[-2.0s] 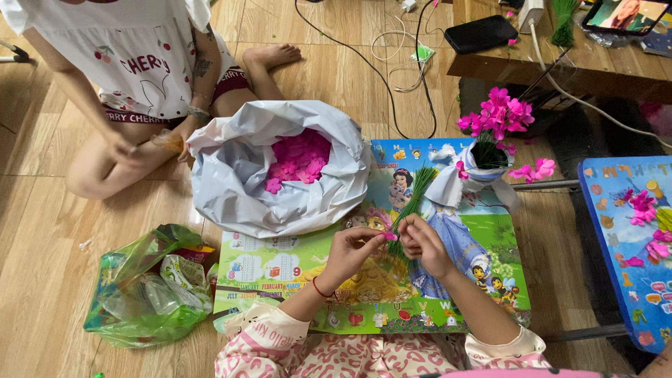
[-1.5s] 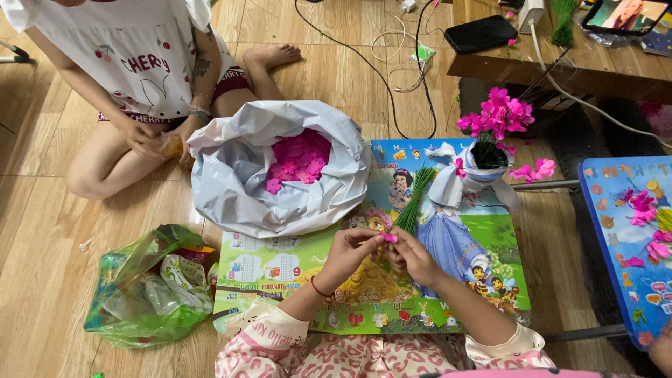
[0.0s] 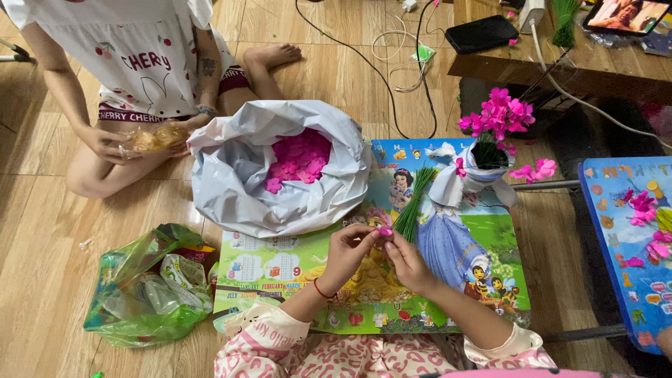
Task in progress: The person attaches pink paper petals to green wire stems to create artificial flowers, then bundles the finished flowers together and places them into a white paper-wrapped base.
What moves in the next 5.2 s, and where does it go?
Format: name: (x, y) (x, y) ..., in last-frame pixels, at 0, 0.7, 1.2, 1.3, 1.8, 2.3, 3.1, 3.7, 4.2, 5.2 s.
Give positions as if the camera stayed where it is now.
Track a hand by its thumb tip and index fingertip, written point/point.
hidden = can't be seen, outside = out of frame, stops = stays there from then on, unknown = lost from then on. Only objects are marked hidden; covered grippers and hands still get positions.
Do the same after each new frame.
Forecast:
pink paper flower on green wire stem: (385, 231) (390, 239) (390, 242) (392, 242) (391, 240) (389, 240) (390, 242) (387, 239) (386, 237) (620, 182)
left hand: (378, 232)/(378, 231) (382, 236)/(383, 234) (385, 240)/(385, 238) (387, 242)/(386, 239) (387, 242)/(385, 237) (386, 240)/(383, 237) (385, 242)/(382, 240) (382, 238)/(379, 238) (381, 236)/(378, 237) (348, 217)/(369, 221)
right hand: (389, 241)/(373, 235) (389, 240)/(382, 259) (389, 245)/(384, 264) (389, 245)/(384, 264) (388, 241)/(383, 261) (388, 245)/(381, 257) (390, 251)/(382, 262) (387, 247)/(379, 254) (385, 242)/(379, 249) (606, 177)/(599, 175)

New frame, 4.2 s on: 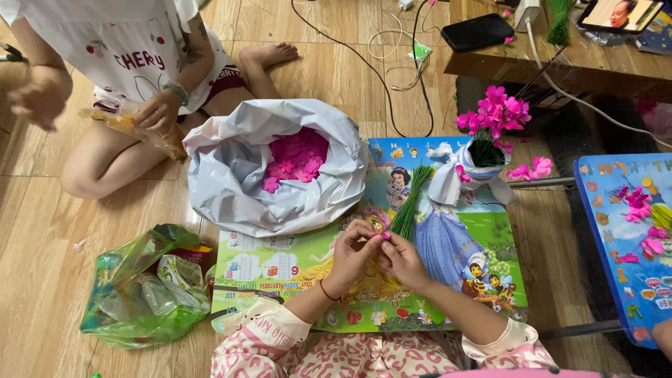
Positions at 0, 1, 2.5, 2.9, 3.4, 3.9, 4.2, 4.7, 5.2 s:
pink paper flower on green wire stem: (384, 236) (616, 179) (510, 125) (526, 132) (540, 128) (521, 132) (506, 132) (506, 130) (505, 124)
bunch of pink paper flowers: (496, 113) (496, 113) (496, 113) (489, 123) (481, 140) (478, 142) (476, 144) (476, 145) (479, 150)
left hand: (380, 235)/(377, 236) (347, 216)/(367, 220) (349, 217)/(368, 224) (351, 218)/(369, 225) (435, 215)/(430, 191) (478, 186)/(461, 150) (482, 182)/(463, 164) (472, 175)/(470, 162) (477, 180)/(471, 163)
right hand: (384, 241)/(378, 248) (602, 174)/(595, 172) (511, 144)/(510, 139) (530, 137)/(525, 130) (533, 130)/(530, 130) (526, 143)/(528, 125) (507, 165)/(516, 135) (491, 171)/(492, 161) (492, 179)/(494, 165)

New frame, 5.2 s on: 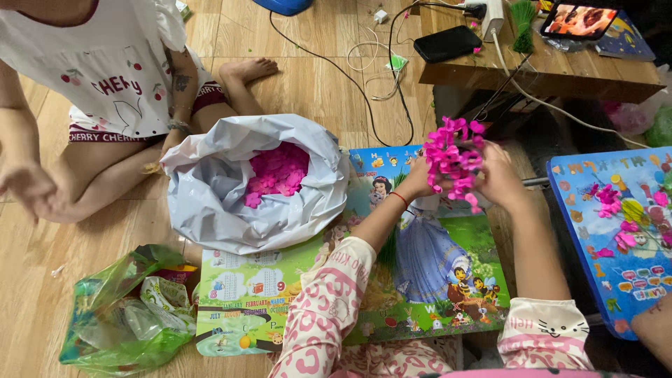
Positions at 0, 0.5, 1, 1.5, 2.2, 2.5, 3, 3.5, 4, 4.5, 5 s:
pink paper flower on green wire stem: (477, 129) (531, 132) (604, 146) (488, 211) (475, 215) (478, 212) (523, 192) (473, 125) hidden hidden hidden
bunch of pink paper flowers: (454, 155) (445, 143) (445, 143) (445, 143) (445, 143) (445, 143) (445, 143) (445, 143) (445, 143) (448, 130) (491, 117)
left hand: (455, 184)/(448, 168) (462, 167)/(458, 158) (431, 205)/(409, 151) (445, 252)/(447, 264) (436, 268)/(439, 276) (429, 262)/(433, 268) (397, 244)/(410, 234) (361, 245)/(369, 235) (343, 237)/(353, 229) (335, 235)/(345, 227) (336, 235)/(345, 228)
right hand: (468, 182)/(469, 169) (509, 144)/(507, 144) (565, 160)/(560, 168) (454, 227)/(453, 231) (460, 231)/(454, 239) (462, 227)/(454, 235) (501, 191)/(491, 201) (471, 144)/(469, 142) (490, 166)/(496, 132) (434, 159)/(449, 136) (444, 132)/(451, 135)

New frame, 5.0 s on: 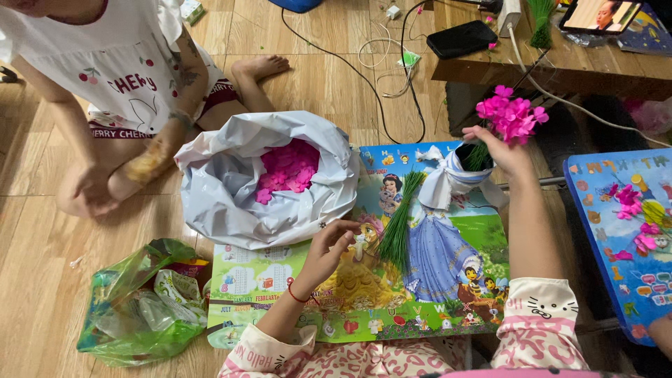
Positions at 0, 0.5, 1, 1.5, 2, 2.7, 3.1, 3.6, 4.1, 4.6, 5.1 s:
bunch of pink paper flowers: (510, 114) (488, 123) stops
pink paper petal: hidden hidden hidden hidden (286, 168) (364, 246) (369, 249) (369, 250) (375, 258) (378, 274) (382, 280)
green wire stem: hidden hidden hidden hidden hidden hidden (383, 246) (382, 271) (406, 231) (385, 244) (382, 247)
left hand: (351, 233)/(359, 226) (353, 234)/(360, 227) (274, 191)/(277, 185) (300, 181)/(298, 178) (291, 167)/(288, 164) (368, 243)/(368, 242) (370, 246)/(371, 248) (373, 245)/(373, 246) (373, 250)/(375, 252) (377, 265)/(380, 267) (382, 274)/(386, 274)
right hand: (461, 129)/(467, 133) (467, 157)/(484, 138) (469, 243)/(463, 224) (401, 237)/(397, 230) (404, 239)/(399, 239) (387, 242)/(387, 240) (383, 249)/(387, 248) (386, 276)/(379, 278) (423, 222)/(424, 212) (393, 232)/(389, 227) (388, 237)/(383, 233)

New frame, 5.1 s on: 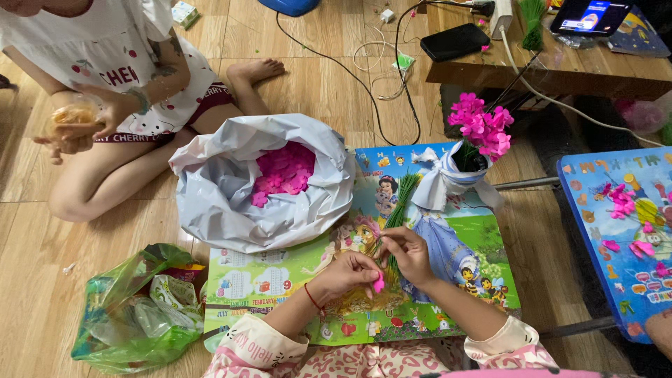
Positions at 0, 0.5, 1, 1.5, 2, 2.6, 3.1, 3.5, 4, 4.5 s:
pink paper petal: (379, 281) (380, 272) (381, 271) (385, 280) (387, 282) (385, 275) (381, 268) (384, 274) (389, 281) (395, 286)
green wire stem: (378, 249) (379, 249) (381, 250) (380, 253) (381, 257) (383, 254) (390, 245) (392, 252) (386, 257) (382, 260)
left hand: (379, 275)/(382, 275) (380, 264)/(382, 262) (380, 263)/(383, 261) (385, 272)/(387, 269) (386, 276)/(389, 271) (386, 268)/(388, 263) (381, 264)/(384, 257) (385, 269)/(388, 267) (390, 277)/(393, 275) (393, 285)/(396, 281)
right hand: (384, 239)/(379, 234) (393, 232)/(381, 241) (391, 231)/(387, 244) (393, 230)/(384, 239) (389, 233)/(396, 244) (397, 236)/(388, 241) (399, 233)/(393, 228) (400, 236)/(395, 246) (396, 234)/(391, 237) (396, 241)/(390, 243)

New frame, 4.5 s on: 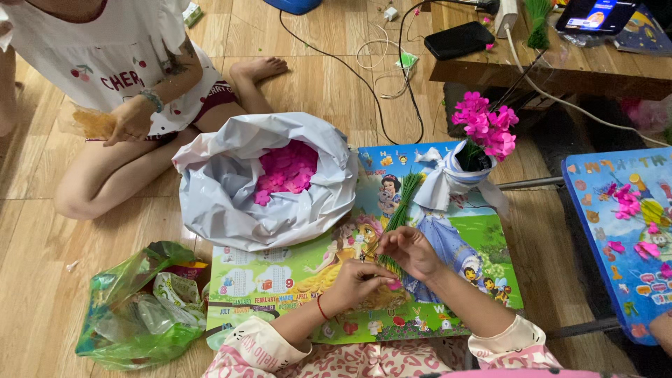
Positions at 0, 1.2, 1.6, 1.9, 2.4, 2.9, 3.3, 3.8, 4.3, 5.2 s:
pink paper petal: (395, 283) (398, 285) (392, 281) (387, 273) (371, 253) (371, 245) (373, 242) (373, 244) (382, 244) (372, 237)
green wire stem: (382, 257) (384, 258) (375, 258) (374, 250) (375, 237) (379, 243) (381, 241) (381, 243) (385, 251) (372, 248)
left hand: (393, 282)/(396, 278) (396, 282)/(398, 279) (391, 277)/(392, 274) (385, 267)/(388, 264) (370, 247)/(368, 241) (365, 245)/(369, 240) (370, 246)/(367, 242) (372, 248)/(370, 243) (374, 246)/(374, 244) (365, 239)/(366, 239)
right hand: (397, 239)/(391, 240) (396, 241)/(389, 237) (387, 248)/(368, 241) (387, 232)/(379, 234) (377, 269)/(374, 240) (376, 250)/(377, 245) (377, 246)/(377, 240) (377, 242)/(377, 239) (391, 240)/(388, 254) (377, 249)/(373, 264)

